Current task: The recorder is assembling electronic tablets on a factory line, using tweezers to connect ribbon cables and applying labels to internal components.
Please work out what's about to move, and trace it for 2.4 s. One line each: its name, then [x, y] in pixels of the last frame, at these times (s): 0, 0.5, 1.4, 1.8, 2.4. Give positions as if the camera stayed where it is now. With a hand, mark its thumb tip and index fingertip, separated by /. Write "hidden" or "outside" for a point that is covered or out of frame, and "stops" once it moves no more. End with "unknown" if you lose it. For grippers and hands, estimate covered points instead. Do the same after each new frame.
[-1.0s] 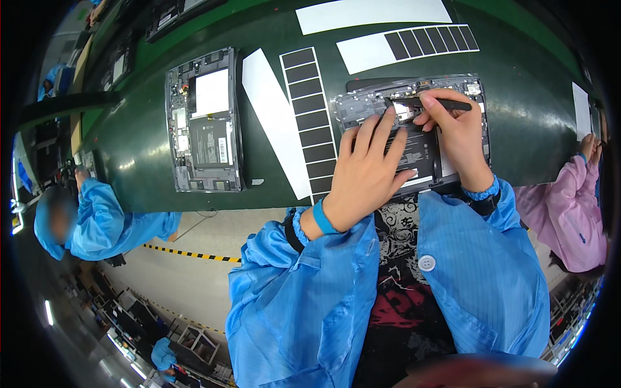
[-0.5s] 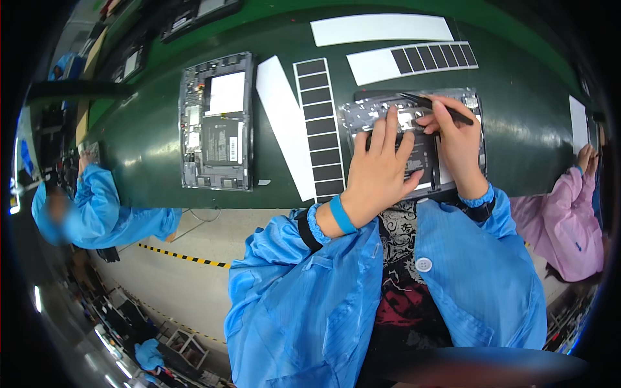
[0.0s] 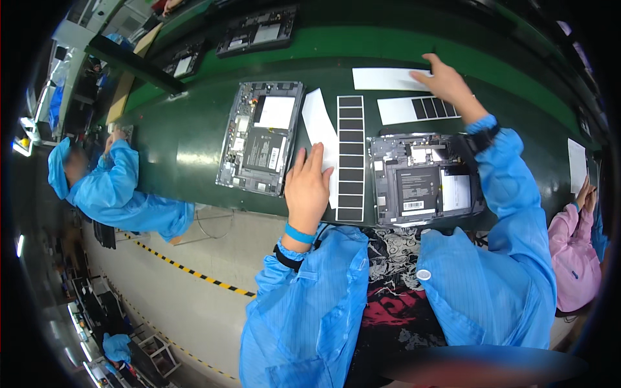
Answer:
white backing paper strip: [392, 79] [429, 51] [479, 268] [447, 253] hidden
white backing paper strip: [322, 136] [311, 136] [479, 268] [447, 253] hidden
left hand: [327, 167]/[320, 146] [297, 139]/[287, 131] [398, 203]/[404, 200] [391, 211]/[397, 211] [384, 202]/[387, 202]
right hand: [415, 75]/[428, 56] [443, 45]/[431, 41] [475, 281]/[479, 280] [444, 260]/[445, 266] [470, 242]/[467, 244]

